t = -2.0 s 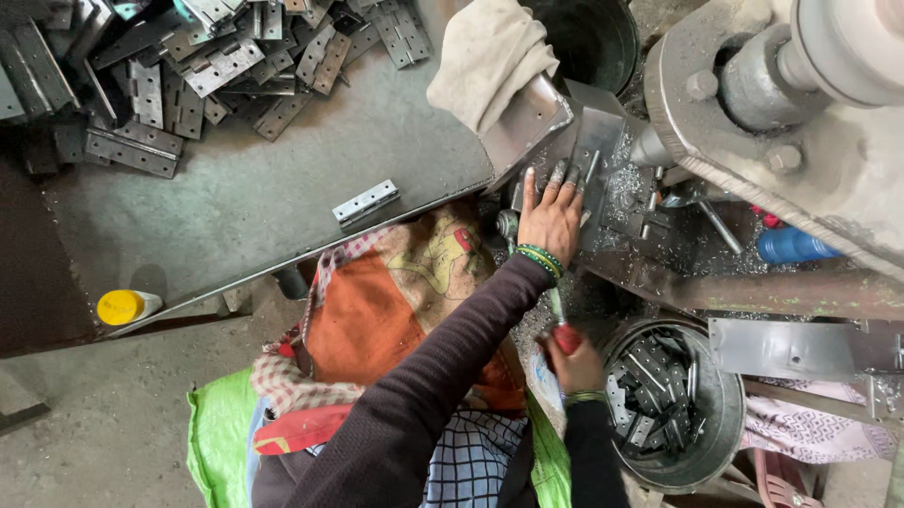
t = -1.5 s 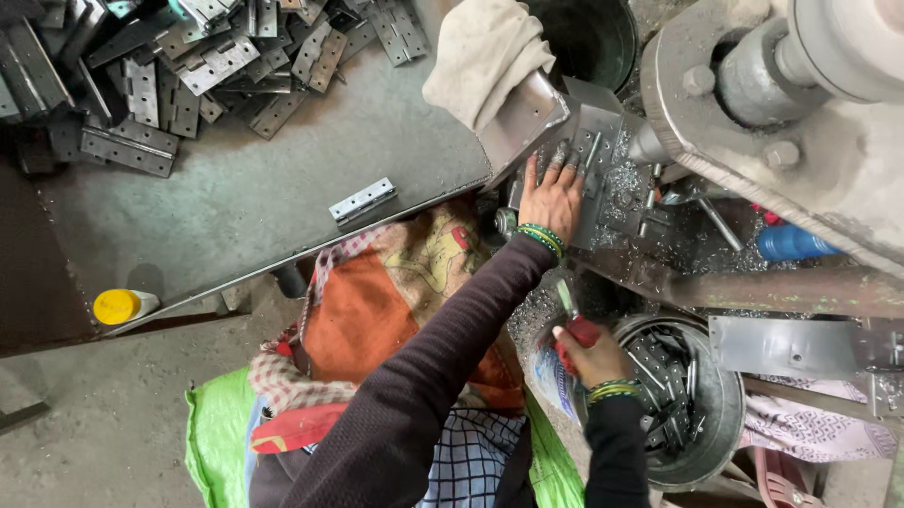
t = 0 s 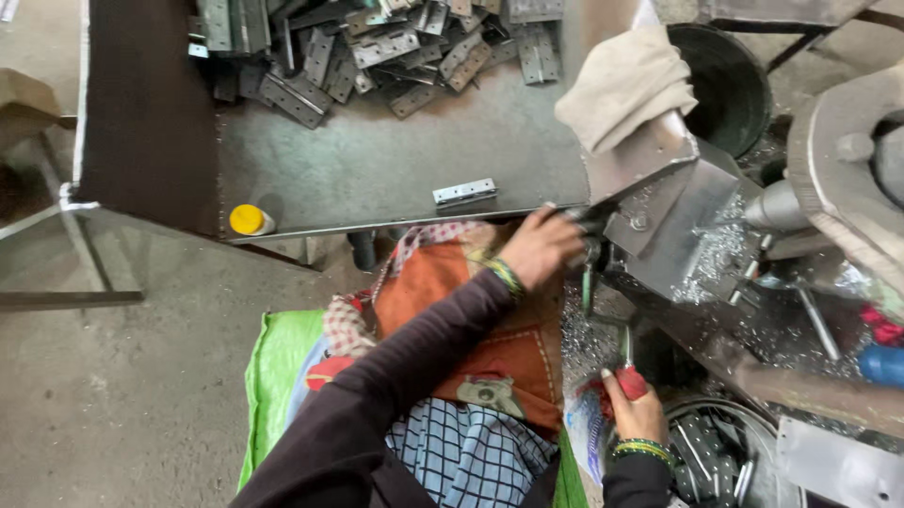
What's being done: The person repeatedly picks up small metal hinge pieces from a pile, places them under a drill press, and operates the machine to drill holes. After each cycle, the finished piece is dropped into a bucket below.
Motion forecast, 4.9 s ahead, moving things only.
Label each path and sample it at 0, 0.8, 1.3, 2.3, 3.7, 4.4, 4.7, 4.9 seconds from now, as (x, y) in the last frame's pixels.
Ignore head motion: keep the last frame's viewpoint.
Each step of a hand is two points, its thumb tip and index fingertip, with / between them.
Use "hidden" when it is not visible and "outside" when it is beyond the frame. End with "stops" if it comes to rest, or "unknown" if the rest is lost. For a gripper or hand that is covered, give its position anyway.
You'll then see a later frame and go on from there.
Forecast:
shiny steel hinge: (465, 193) (655, 251) (657, 242) (672, 249) (674, 243) (683, 239) (686, 231) (687, 226)
left hand: (565, 255)/(586, 238) (655, 249)/(633, 217) (648, 285)/(661, 242) (650, 293)/(648, 287) (643, 268)/(663, 241) (653, 263)/(672, 236) (658, 253)/(671, 230) (660, 251)/(674, 229)
right hand: (603, 372)/(616, 388) (599, 376)/(612, 383) (598, 376)/(613, 380) (628, 368)/(670, 385) (600, 378)/(604, 389) (603, 399)/(632, 397) (575, 384)/(610, 379) (599, 397)/(626, 389)

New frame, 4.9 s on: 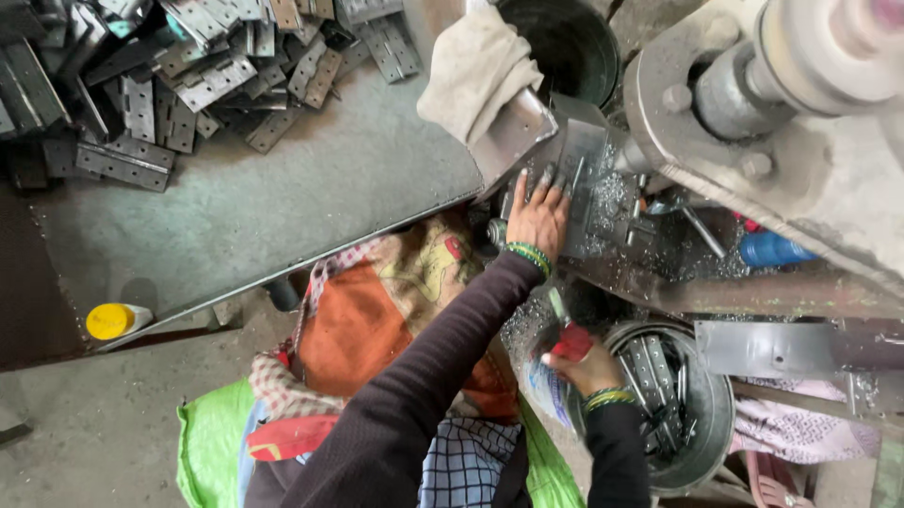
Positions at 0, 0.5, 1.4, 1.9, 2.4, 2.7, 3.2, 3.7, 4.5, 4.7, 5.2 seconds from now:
shiny steel hinge: (575, 183) (578, 170) (574, 196) (584, 219) (563, 217) (566, 203) (567, 203) (570, 197) (575, 187) stops
left hand: (559, 213)/(566, 188) (561, 201)/(569, 175) (576, 244)/(560, 199) (577, 243)/(585, 223) (563, 250)/(564, 207) (560, 242)/(562, 200) (562, 246)/(561, 202) (551, 230)/(562, 197) (557, 226)/(563, 198) (561, 228)/(565, 204) (556, 236)/(560, 206)
right hand: (548, 360)/(569, 343) (534, 350)/(553, 338) (549, 351)/(578, 342) (543, 350)/(565, 345) (546, 349)/(563, 347) (546, 350)/(577, 346) (557, 346)/(582, 349) (552, 345)/(566, 342) (546, 344)/(565, 338) stops

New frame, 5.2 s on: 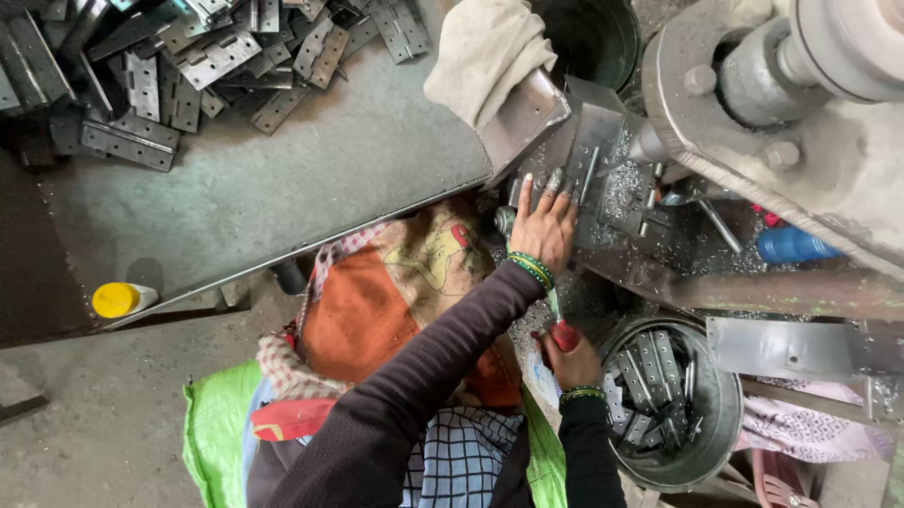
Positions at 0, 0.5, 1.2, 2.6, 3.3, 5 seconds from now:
metal lever with red handle: (555, 306) (561, 305) (553, 306) (553, 305) (564, 289) (566, 297)
shiny steel hinge: (588, 176) (587, 176) (586, 175) (591, 145) (438, 150) hidden
left hand: (566, 226)/(571, 195) (564, 236)/(569, 201) (563, 220)/(575, 187) (570, 205)/(578, 177) (432, 177)/(444, 162) unknown
right hand: (545, 334)/(564, 330) (552, 333)/(574, 334) (545, 330)/(557, 330) (539, 326)/(557, 329) (556, 319)/(564, 320) (557, 338)/(544, 325)

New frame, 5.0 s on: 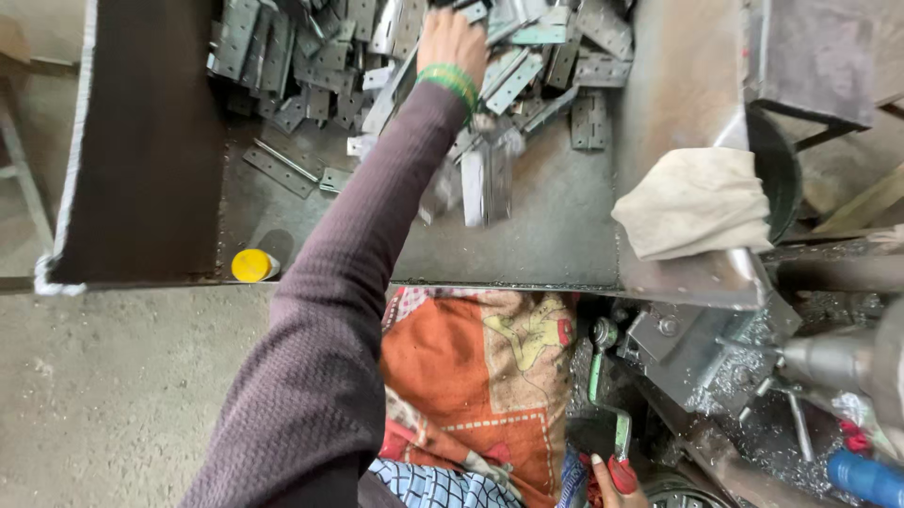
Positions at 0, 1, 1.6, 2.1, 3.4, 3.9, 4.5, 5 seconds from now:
grey steel hinge: hidden hidden (451, 203) (450, 200) (680, 362) (696, 348) (697, 346) (708, 332)
right hand: (593, 457)/(585, 437) (594, 440)/(602, 448) (593, 443)/(603, 461) (594, 439)/(610, 457) (590, 450)/(604, 453) (581, 445)/(596, 451) stops

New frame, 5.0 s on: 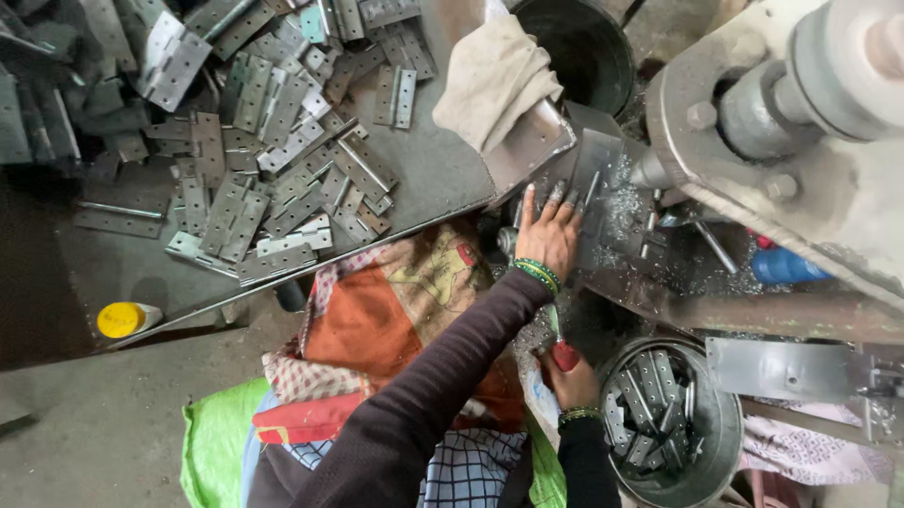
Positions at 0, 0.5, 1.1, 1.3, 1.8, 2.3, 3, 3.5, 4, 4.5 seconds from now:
grey steel hinge: (588, 199) (592, 184) (597, 167) (595, 168) (576, 265) (584, 240) (581, 211) (581, 212) (587, 199) (589, 191)
left hand: (568, 236)/(576, 210) (574, 218)/(580, 190) (582, 200)/(590, 175) (581, 197)/(585, 174) (555, 285)/(571, 267) (582, 280)/(593, 249) (564, 240)/(573, 209) (563, 250)/(570, 220) (567, 237)/(575, 208) (566, 227)/(575, 200)
right hand: (543, 351)/(557, 351) (545, 350)/(560, 352) (540, 356)/(550, 359) (546, 353)/(558, 355) (558, 353)/(569, 358) (552, 352)/(569, 355) (544, 351)/(560, 349) (546, 354)/(565, 351) (560, 353)/(571, 357) (562, 355)/(576, 362)

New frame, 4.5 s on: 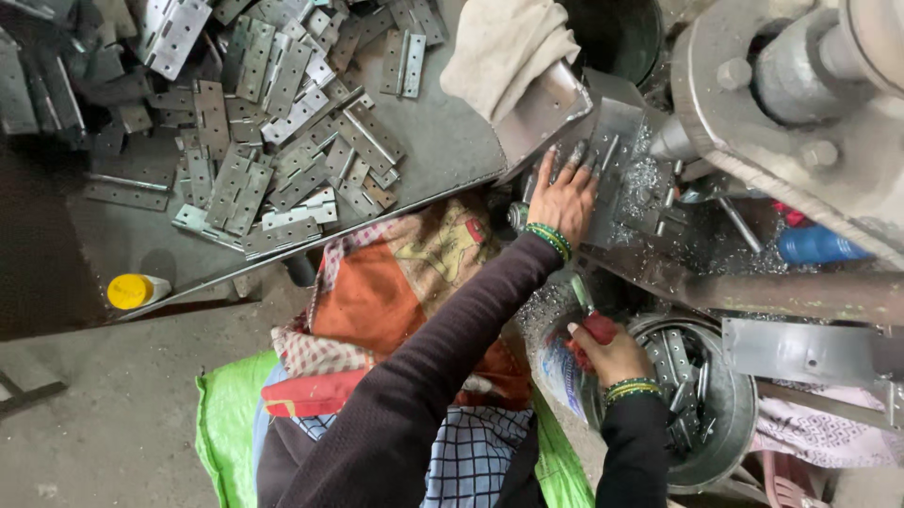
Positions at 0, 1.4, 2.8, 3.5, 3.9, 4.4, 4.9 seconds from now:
metal lever with red handle: (582, 296) (564, 303) (575, 292) (567, 292) (568, 299) (582, 294) (574, 300)
grey steel hinge: (606, 164) (608, 157) (507, 184) hidden hidden hidden hidden
brownish steel hinge: (367, 137) (367, 137) (367, 137) (366, 114) (586, 204) (598, 190) (598, 185)
left hand: (581, 201)/(592, 173) (586, 204)/(593, 170) (494, 209)/(517, 186) (392, 138)/(392, 132) (580, 205)/(571, 173) (575, 227)/(587, 191) (577, 219)/(588, 188)
right hand: (573, 333)/(587, 340) (557, 329)/(576, 329) (564, 329)/(579, 337) (558, 330)/(575, 329) (557, 333)/(579, 331) (577, 332)/(608, 335) (564, 332)/(577, 330)

